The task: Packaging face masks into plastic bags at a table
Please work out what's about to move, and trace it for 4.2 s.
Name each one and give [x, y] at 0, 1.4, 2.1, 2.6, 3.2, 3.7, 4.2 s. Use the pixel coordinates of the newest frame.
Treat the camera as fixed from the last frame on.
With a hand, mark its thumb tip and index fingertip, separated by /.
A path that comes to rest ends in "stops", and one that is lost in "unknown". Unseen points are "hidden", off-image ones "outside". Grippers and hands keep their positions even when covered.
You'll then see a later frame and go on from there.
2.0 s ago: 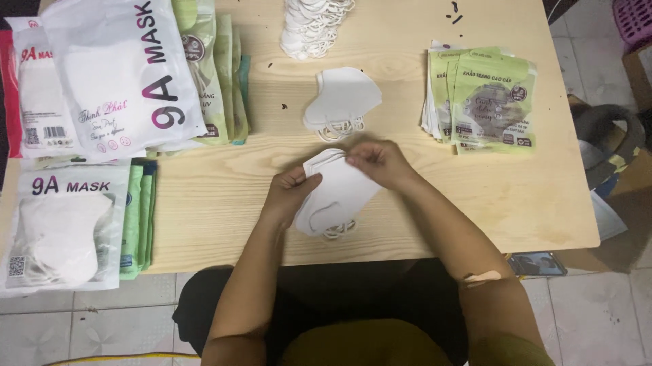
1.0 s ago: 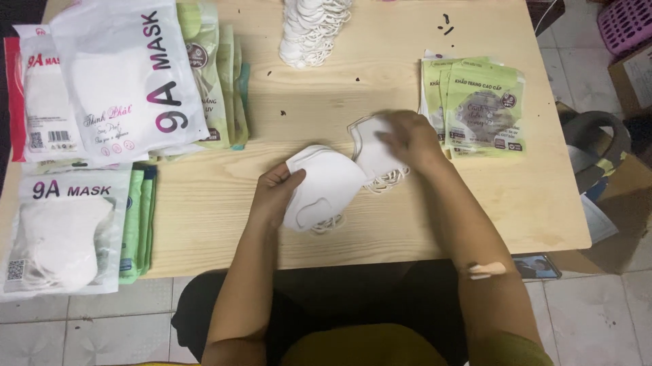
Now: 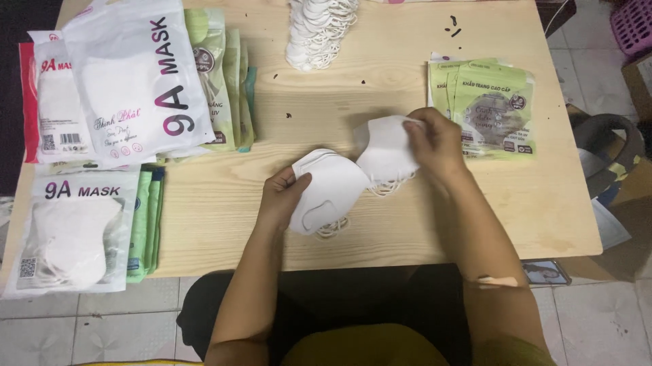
bunch of white face masks: [328, 190] [327, 191] [317, 191] [323, 194] [330, 190] [337, 202] [324, 190]
left hand: [308, 178]/[307, 170] [305, 184]/[316, 173] [306, 172]/[311, 169] [305, 171]/[314, 174] [300, 168]/[309, 167] [318, 184]/[325, 180] [289, 165]/[299, 168]
right hand: [407, 127]/[405, 120] [380, 151]/[400, 115] [379, 165]/[378, 146] [338, 169]/[336, 152] [353, 159]/[348, 153] [345, 171]/[343, 162] [378, 146]/[394, 117]

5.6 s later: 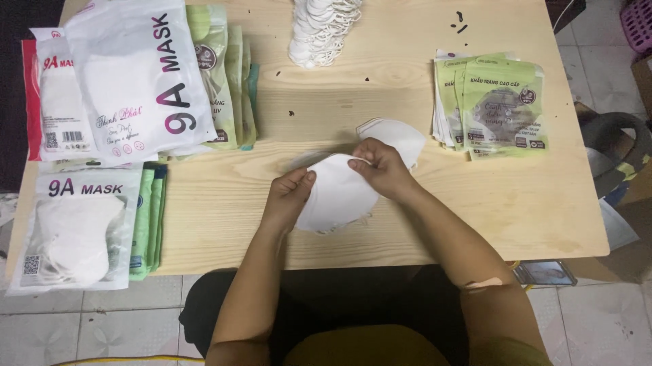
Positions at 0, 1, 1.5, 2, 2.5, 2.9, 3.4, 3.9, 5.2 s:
bunch of white face masks: [334, 193] [327, 190] [320, 195] [334, 194] [330, 194] [329, 193] [328, 194] [325, 200] [328, 190]
left hand: [312, 175]/[319, 170] [306, 170]/[313, 167] [307, 175]/[313, 172] [313, 176]/[317, 171] [310, 174]/[316, 170] [310, 174]/[315, 170] [309, 173]/[313, 170] [309, 173]/[314, 169] [304, 174]/[301, 156]
right hand: [352, 162]/[354, 156] [402, 124]/[403, 115] [360, 157]/[361, 150] [352, 156]/[352, 149] [384, 149]/[399, 116] [390, 147]/[406, 123] [406, 133]/[404, 128] [373, 152]/[379, 139] [386, 148]/[399, 118]

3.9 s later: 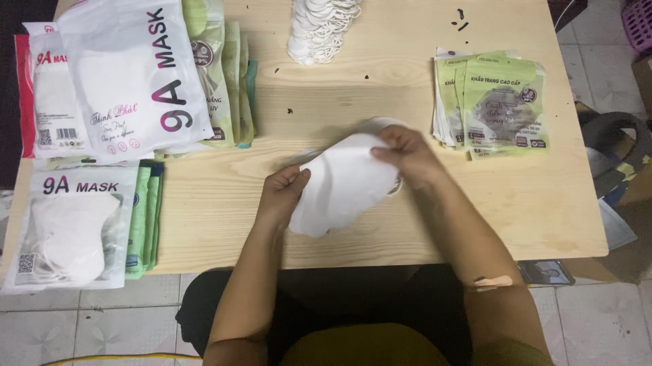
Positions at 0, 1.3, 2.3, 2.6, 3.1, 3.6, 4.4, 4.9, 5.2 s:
bunch of white face masks: [324, 199] [328, 189] [324, 189] [331, 187] [325, 195] [329, 193] [328, 187] [327, 185] [320, 193]
left hand: [308, 172]/[313, 168] [303, 172]/[300, 155] [305, 174]/[310, 167] [298, 163]/[304, 180] [298, 163]/[309, 171] [309, 167]/[313, 171] [300, 166]/[305, 160] [298, 162]/[304, 157] [301, 164]/[309, 160]
right hand: [373, 151]/[379, 138] [387, 147]/[399, 117] [401, 134]/[412, 118] [352, 156]/[358, 148] [365, 146]/[371, 137] [346, 163]/[348, 156] [399, 129]/[403, 118] [418, 136]/[424, 110] [365, 151]/[368, 135]

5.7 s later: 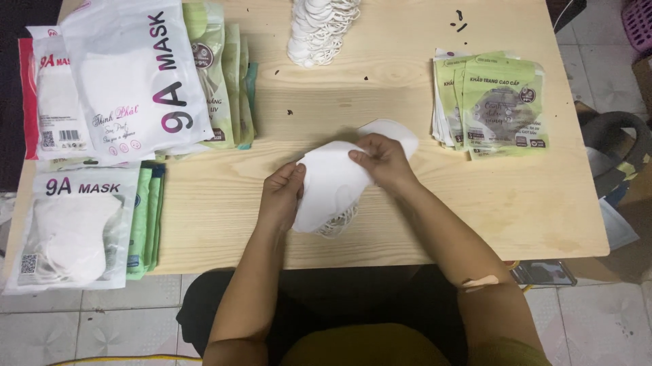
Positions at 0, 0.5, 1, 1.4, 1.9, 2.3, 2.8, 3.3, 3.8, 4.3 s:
bunch of white face masks: [330, 187] [333, 189] [329, 193] [329, 192] [316, 196] [328, 187] [324, 189] [330, 187] [267, 162] [310, 173]
small stack of white face masks: [392, 135] [392, 135] [384, 150] [387, 153] [379, 161] hidden hidden hidden hidden hidden
large stack of white face masks: hidden hidden hidden hidden hidden hidden hidden hidden [328, 191] [380, 132]
left hand: [302, 167]/[310, 165] [298, 164]/[308, 171] [307, 178]/[308, 155] [308, 179]/[317, 171] [310, 169]/[318, 168] [302, 162]/[311, 155] [289, 162]/[301, 164] [308, 167]/[315, 162] [223, 159]/[232, 155] [273, 160]/[280, 153]
right hand: [354, 153]/[358, 146] [352, 156]/[354, 151] [389, 147]/[398, 121] [387, 149]/[397, 132] [378, 140]/[381, 114] [341, 162]/[338, 154] [375, 130]/[372, 123] [346, 154]/[342, 152] [310, 225]/[304, 203] [360, 161]/[353, 144]

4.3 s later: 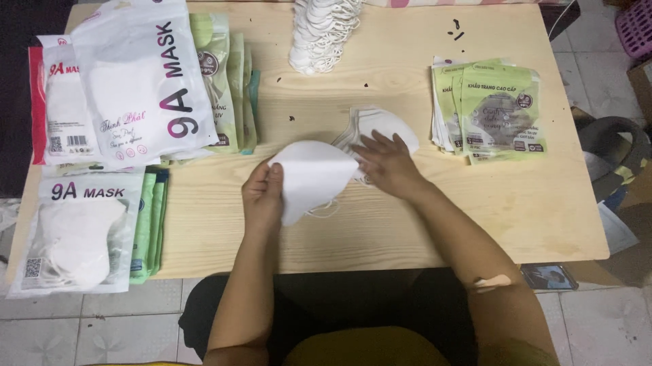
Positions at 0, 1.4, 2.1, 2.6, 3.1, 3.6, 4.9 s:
bunch of white face masks: [310, 177] [316, 183] [313, 181] [310, 179] [343, 211] [342, 209] [312, 193]
left hand: [273, 164]/[280, 158] [300, 179]/[307, 175] [292, 171]/[298, 166] [288, 169]/[292, 160] [324, 196]/[333, 188] [329, 195]/[336, 186] [305, 182]/[309, 175]
right hand: [359, 166]/[352, 149] [359, 183]/[362, 176] [379, 150]/[382, 137] [388, 169]/[392, 153] [345, 207]/[348, 195] [344, 194]/[345, 182] [362, 164]/[363, 155]

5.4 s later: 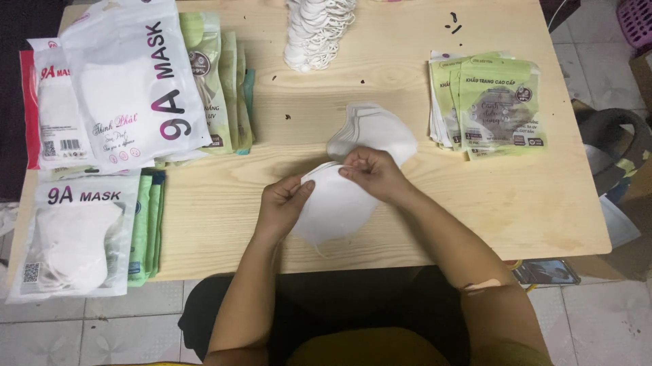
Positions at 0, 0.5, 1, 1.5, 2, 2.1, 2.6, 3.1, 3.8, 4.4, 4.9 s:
bunch of white face masks: [333, 203] [330, 197] [315, 193] [334, 201] [328, 197] [328, 196] [325, 198] [322, 196] [334, 207] [326, 200] [322, 197]
left hand: [312, 183]/[316, 175] [306, 181]/[309, 171] [292, 177]/[296, 169] [310, 182]/[312, 175] [306, 181]/[308, 173] [307, 180]/[308, 172] [306, 181]/[307, 173] [301, 179]/[302, 170] [320, 188]/[320, 178] [310, 183]/[310, 174] [305, 179]/[304, 171]
right hand: [341, 173]/[344, 165] [379, 144]/[394, 112] [401, 139]/[408, 128] [340, 180]/[340, 176] [380, 141]/[390, 117] [380, 145]/[392, 115] [379, 152]/[390, 126] [399, 140]/[402, 130] [332, 189]/[333, 178] [386, 148]/[391, 123] [408, 135]/[413, 124]

